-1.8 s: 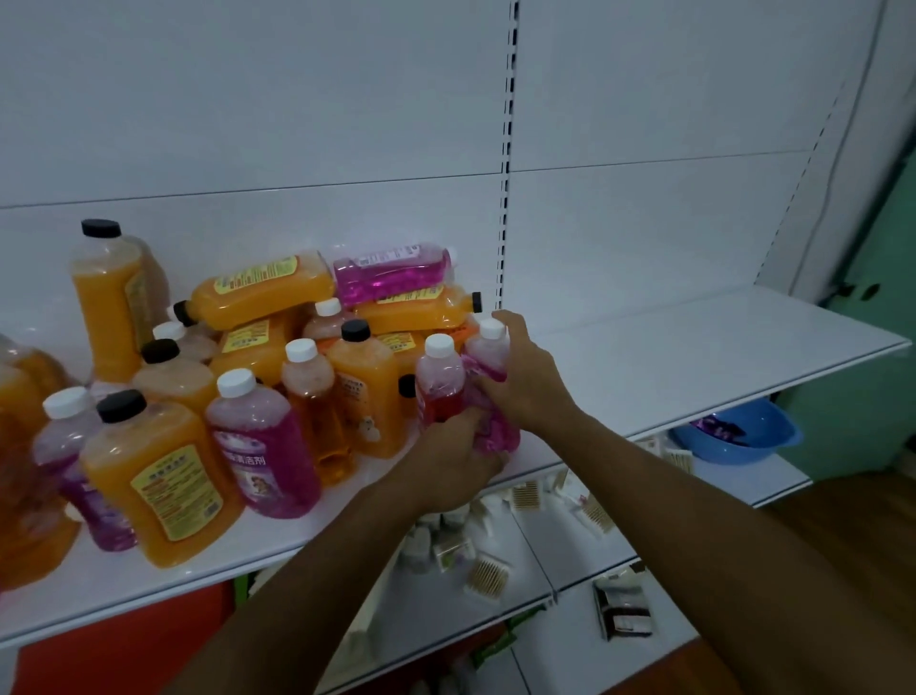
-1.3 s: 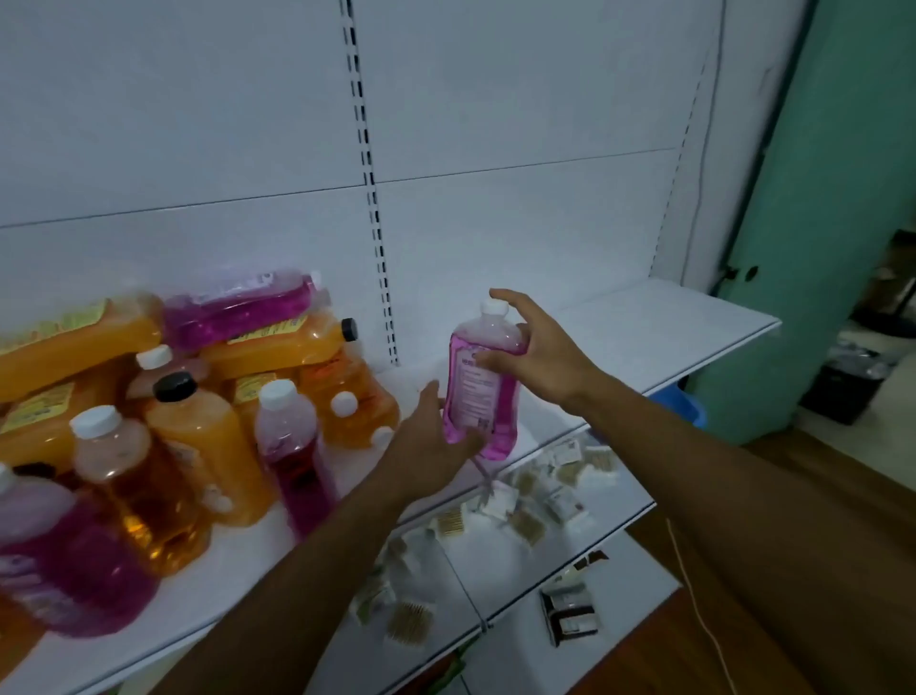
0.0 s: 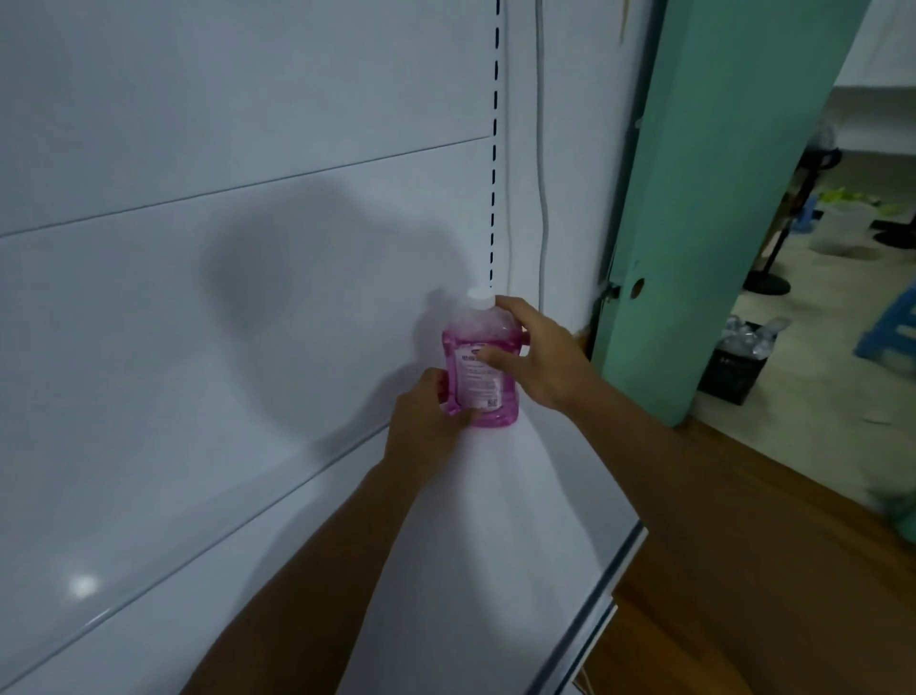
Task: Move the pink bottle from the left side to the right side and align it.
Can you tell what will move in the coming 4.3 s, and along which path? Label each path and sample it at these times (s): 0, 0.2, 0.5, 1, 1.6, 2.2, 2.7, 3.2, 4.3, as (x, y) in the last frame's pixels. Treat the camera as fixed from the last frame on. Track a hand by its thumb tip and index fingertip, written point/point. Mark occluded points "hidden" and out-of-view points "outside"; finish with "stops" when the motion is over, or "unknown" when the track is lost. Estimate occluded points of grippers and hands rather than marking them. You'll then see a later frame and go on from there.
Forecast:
pink bottle with white cap: (481, 365) (481, 359) (481, 339) stops
pink bottle with white cap: hidden hidden hidden hidden hidden hidden outside (481, 424) (532, 353)
left hand: (486, 409)/(461, 391) (476, 404)/(457, 382) (429, 459)/(400, 423) outside unknown
right hand: (479, 353)/(487, 301) (479, 348)/(492, 290) (469, 383)/(518, 311) outside unknown

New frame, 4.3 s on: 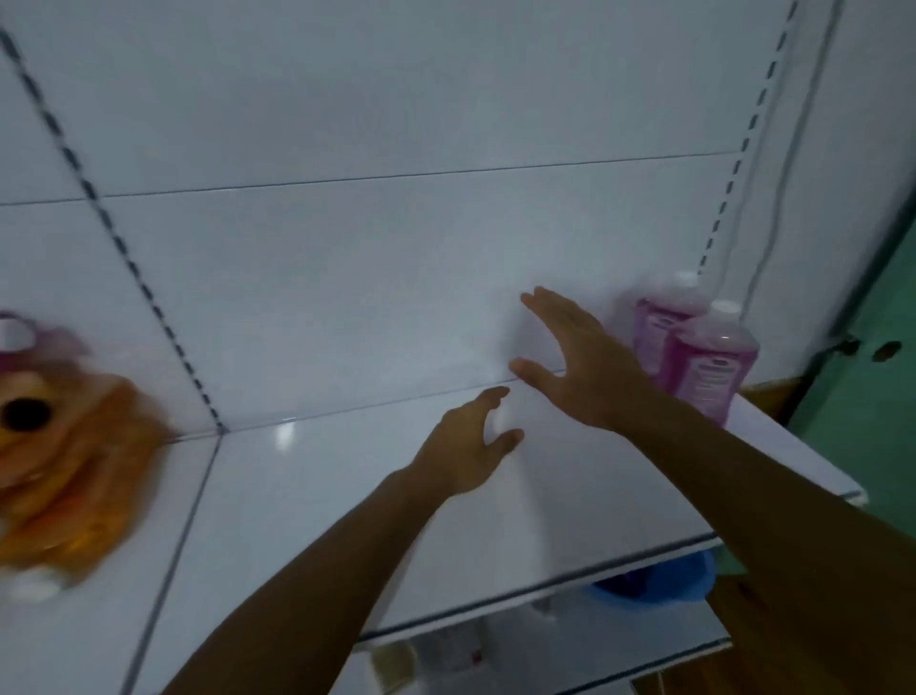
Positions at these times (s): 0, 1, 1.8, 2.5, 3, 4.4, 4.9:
pink bottle with white cap: (26, 344) (26, 344) outside outside (122, 263) (690, 420) (690, 420)
left hand: (522, 424)/(503, 385) outside outside outside outside/(3, 288) (669, 442)/(637, 403) (307, 439)/(288, 407)
right hand: (512, 358)/(525, 289) outside outside outside (4, 257)/(118, 192) (650, 364)/(671, 300) (265, 383)/(275, 318)

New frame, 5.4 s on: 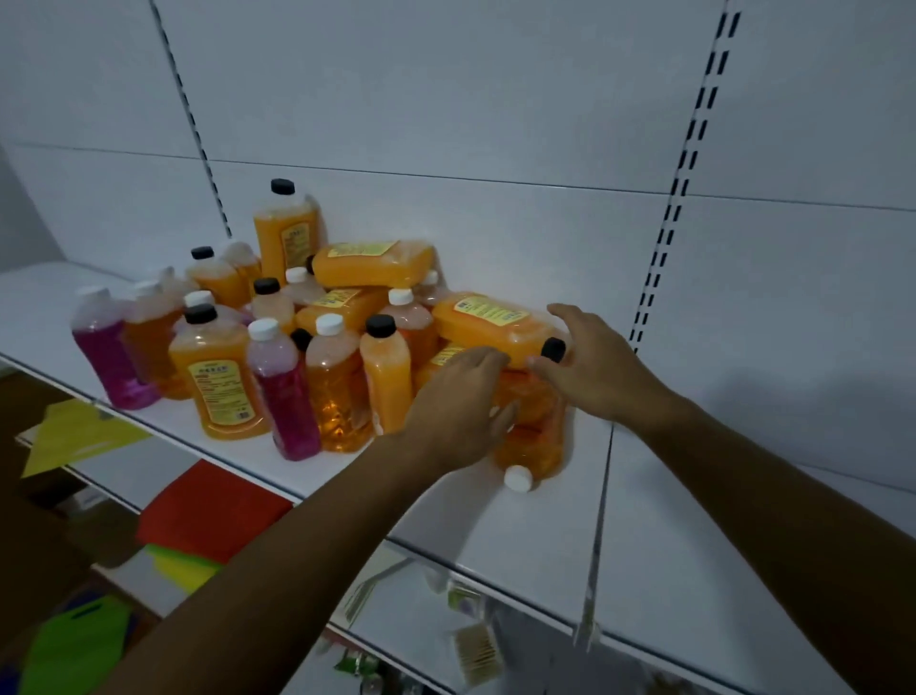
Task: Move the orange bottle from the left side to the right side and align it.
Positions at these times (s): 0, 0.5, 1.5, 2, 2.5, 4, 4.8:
orange bottle with black cap: (495, 328) (483, 324) (778, 401) (768, 415) (757, 403) (744, 386) (744, 386)
left hand: (522, 396)/(512, 356) (489, 406)/(486, 362) (758, 435)/(740, 379) (777, 451)/(755, 412) (745, 442)/(704, 393) (482, 439)/(476, 392) (376, 440)/(363, 433)
right hand: (522, 358)/(547, 302) (484, 338)/(523, 298) (795, 359)/(849, 338) (799, 395)/(828, 351) (764, 384)/(807, 330) (510, 394)/(517, 343) (356, 359)/(367, 307)

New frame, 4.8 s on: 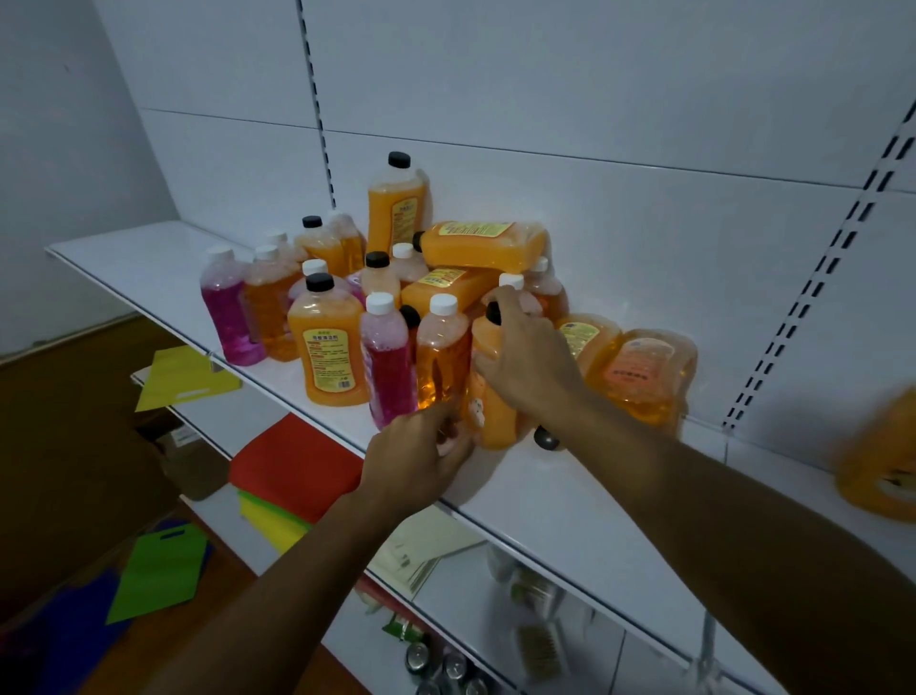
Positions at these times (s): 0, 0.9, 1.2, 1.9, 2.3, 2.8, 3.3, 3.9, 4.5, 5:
pink bottle with white cap: (386, 363) (386, 363) (386, 363) (386, 363) (386, 363) (386, 363) (367, 387) (631, 505) hidden hidden
orange bottle with black cap: (494, 380) (849, 506) outside outside stops
left hand: (482, 431)/(465, 420) (881, 557)/(823, 484) outside/(915, 498) (751, 526)/(719, 503) (531, 478)/(529, 480) (389, 416)/(374, 391) (379, 427)/(361, 373) (622, 573)/(625, 475) outside outside
right hand: (469, 344)/(486, 291) (892, 475)/(896, 399) outside (710, 427)/(718, 354) (487, 403)/(502, 337) (336, 337)/(362, 269) (337, 352)/(349, 299) (627, 452)/(669, 381) unknown

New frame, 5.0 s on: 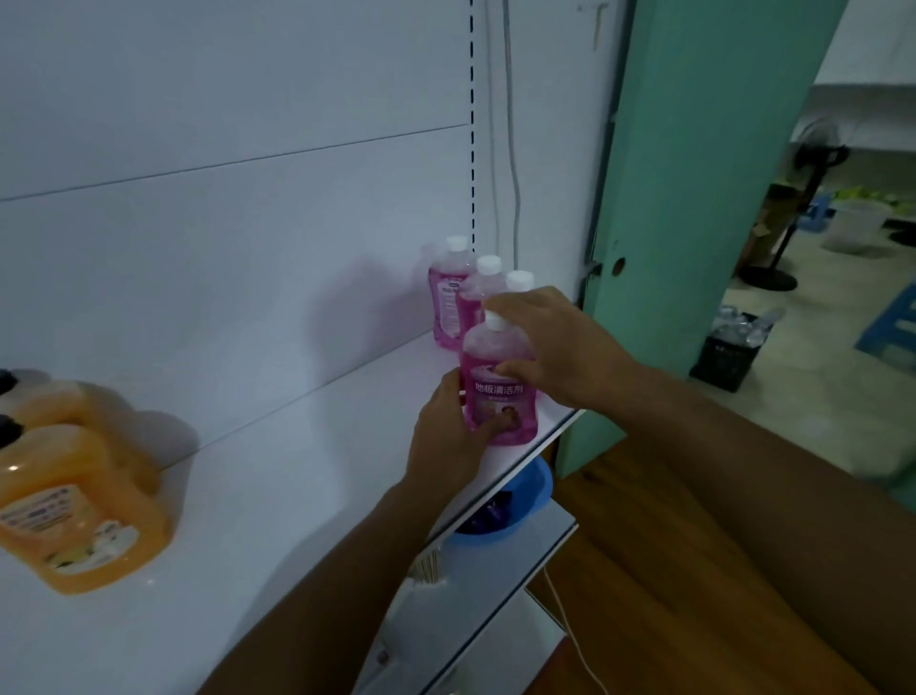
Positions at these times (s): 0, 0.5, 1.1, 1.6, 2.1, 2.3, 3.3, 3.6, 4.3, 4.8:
orange bottle with black cap: hidden hidden hidden hidden hidden hidden hidden hidden (75, 580) (129, 509)
left hand: (512, 415)/(476, 378) (505, 406)/(478, 370) (248, 589)/(219, 531) outside unknown
right hand: (494, 368)/(483, 295) (485, 358)/(484, 280) (145, 525)/(158, 418) unknown

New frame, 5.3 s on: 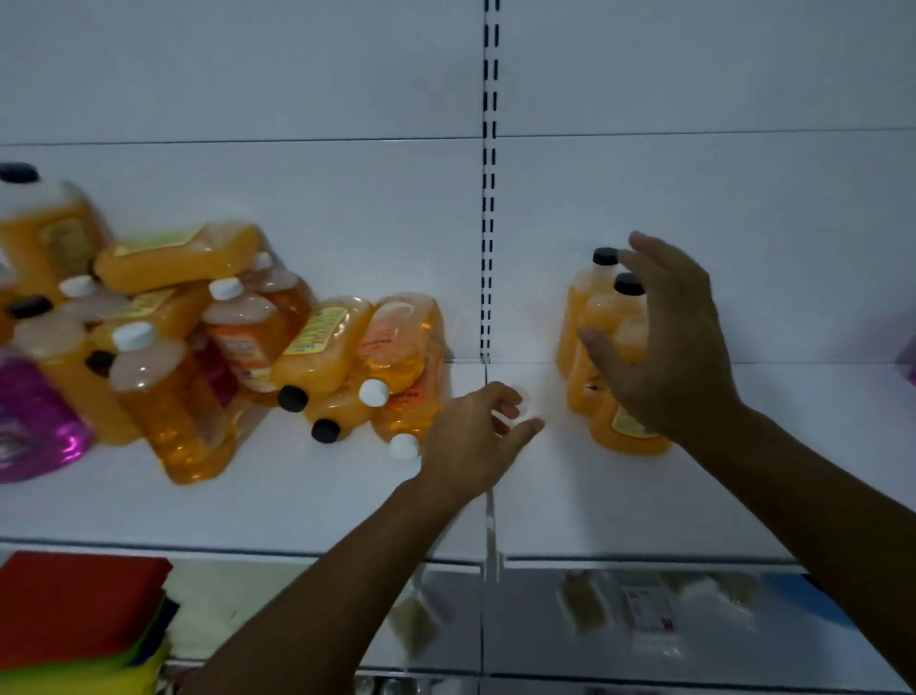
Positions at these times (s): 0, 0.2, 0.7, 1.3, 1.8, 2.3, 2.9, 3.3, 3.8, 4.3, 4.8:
orange bottle with black cap: (322, 347) (322, 347) (322, 347) (322, 347) (308, 336) (319, 297) (569, 383) (643, 419) (648, 440) hidden hidden
orange bottle with black cap: (179, 255) (179, 255) (179, 255) (179, 255) (179, 255) (179, 255) (179, 255) (179, 255) (179, 255) (179, 255) (203, 261)
left hand: (546, 418)/(522, 398) (458, 426)/(446, 423) (278, 449)/(279, 460) (266, 449)/(265, 458) (284, 442)/(293, 445) (304, 407)/(297, 374) (562, 435)/(551, 375) (632, 464)/(616, 409) (510, 407)/(488, 363) (226, 379)/(217, 356) (95, 280)/(78, 224)
right hand: (584, 326)/(621, 256) (447, 364)/(462, 309) (288, 411)/(271, 341) (303, 394)/(252, 328) (321, 369)/(296, 330) (342, 322)/(336, 273) (557, 378)/(581, 330) (642, 411)/(669, 347) (475, 335)/(498, 263) (187, 305)/(222, 242) (167, 264)/(196, 208)

